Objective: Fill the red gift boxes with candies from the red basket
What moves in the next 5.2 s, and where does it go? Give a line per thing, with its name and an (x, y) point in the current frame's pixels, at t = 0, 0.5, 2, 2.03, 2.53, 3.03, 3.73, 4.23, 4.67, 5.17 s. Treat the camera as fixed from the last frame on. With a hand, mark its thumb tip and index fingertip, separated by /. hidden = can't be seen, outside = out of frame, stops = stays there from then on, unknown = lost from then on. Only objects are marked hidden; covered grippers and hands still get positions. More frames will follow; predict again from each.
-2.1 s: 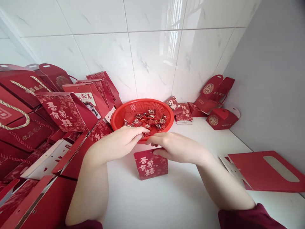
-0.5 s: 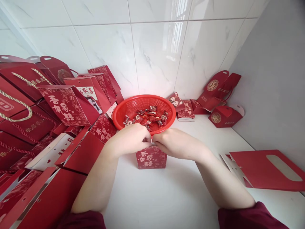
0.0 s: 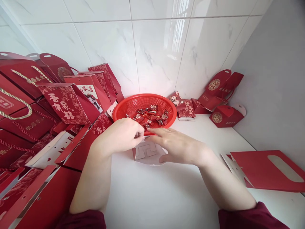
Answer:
red floral gift box: (150, 150) (153, 150) (155, 143) (155, 143) (155, 142) (153, 145) (153, 145) (153, 145) (155, 146) (158, 153)
dark red and white candy packet: hidden hidden hidden hidden (142, 113) (155, 121) (157, 120) (161, 121) (176, 105) (191, 119)
left hand: (143, 136)/(133, 143) (144, 138)/(145, 139) (137, 118)/(134, 119) (137, 119)/(134, 119) (149, 103)/(140, 108) (159, 112)/(155, 119) (154, 125)/(140, 131) (153, 129)/(152, 131) (149, 148)/(157, 140) (151, 160)/(163, 148)
right hand: (160, 160)/(145, 142) (162, 160)/(150, 140) (162, 147)/(153, 134) (163, 147)/(153, 134) (162, 141)/(155, 137) (160, 117)/(163, 124) (161, 115)/(163, 121) (157, 124)/(158, 124) (173, 109)/(175, 107) (186, 125)/(190, 117)

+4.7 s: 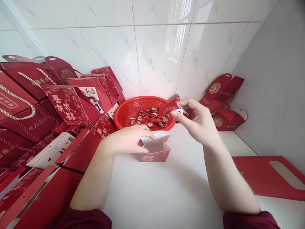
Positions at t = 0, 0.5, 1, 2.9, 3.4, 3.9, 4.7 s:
red floral gift box: (154, 148) (157, 156) hidden (151, 156) stops
dark red and white candy packet: (175, 108) (190, 123) (165, 154) hidden hidden hidden hidden
orange-red candy with gold lettering: hidden hidden hidden hidden hidden (158, 105) (161, 144)
left hand: (148, 151)/(156, 143) (150, 163)/(163, 151) unknown
right hand: (173, 112)/(175, 110) (185, 129)/(189, 121) (169, 159)/(166, 156) unknown

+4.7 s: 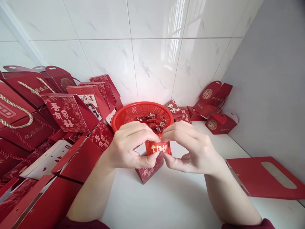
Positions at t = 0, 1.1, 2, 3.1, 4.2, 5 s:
orange-red candy with gold lettering: (158, 148) (162, 130) (163, 128) (159, 137) (158, 128) (154, 132)
left hand: (158, 146)/(160, 146) (158, 128)/(156, 144) (153, 135)/(151, 138) (162, 139)/(161, 151) (161, 133)/(156, 136) (158, 137)/(156, 139)
right hand: (164, 152)/(163, 147) (160, 136)/(162, 136) (165, 133)/(160, 135) (166, 135)/(166, 150) (164, 123)/(171, 139) (155, 131)/(152, 144)

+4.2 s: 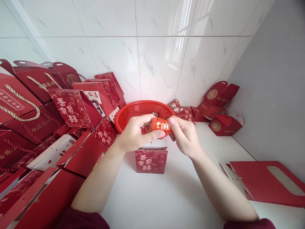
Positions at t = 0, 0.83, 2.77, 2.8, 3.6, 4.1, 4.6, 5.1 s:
red floral gift box: (151, 160) (151, 160) (152, 154) stops
orange-red candy with gold lettering: (161, 125) (157, 130) hidden hidden hidden hidden hidden hidden
dark red and white candy packet: hidden hidden hidden hidden hidden (141, 133) (146, 122) (150, 117)
left hand: (164, 131)/(159, 134) (161, 135)/(159, 137) (139, 136)/(139, 132) (139, 136)/(139, 132) (133, 122)/(134, 124) (134, 122)/(134, 124) (135, 123)/(135, 125) (143, 125)/(143, 124)
right hand: (168, 121)/(174, 137) (158, 129)/(154, 141) (161, 149)/(162, 157) (161, 146)/(162, 153) (145, 144)/(140, 140) (142, 137)/(137, 136) (144, 125)/(143, 122) (148, 118)/(147, 117)

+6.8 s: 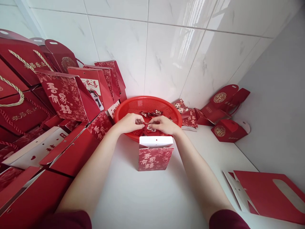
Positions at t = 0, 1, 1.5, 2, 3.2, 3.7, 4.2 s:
red floral gift box: (155, 155) (161, 160) (165, 165) (159, 165) (165, 169) (158, 158) (156, 160)
dark red and white candy packet: (150, 127) (151, 127) (151, 127) (150, 127) (184, 116) (167, 169) (172, 178)
left hand: (145, 125)/(145, 125) (154, 167)/(173, 152) (155, 171)/(176, 161) (161, 129)/(172, 112) (163, 167)/(155, 160) (158, 142)/(145, 143) (153, 151)/(145, 152)
right hand: (150, 127)/(149, 128) (150, 126)/(148, 126) (151, 126)/(148, 126) (150, 124)/(148, 127) (190, 120)/(191, 113) (178, 161)/(175, 170) (179, 172)/(177, 184)

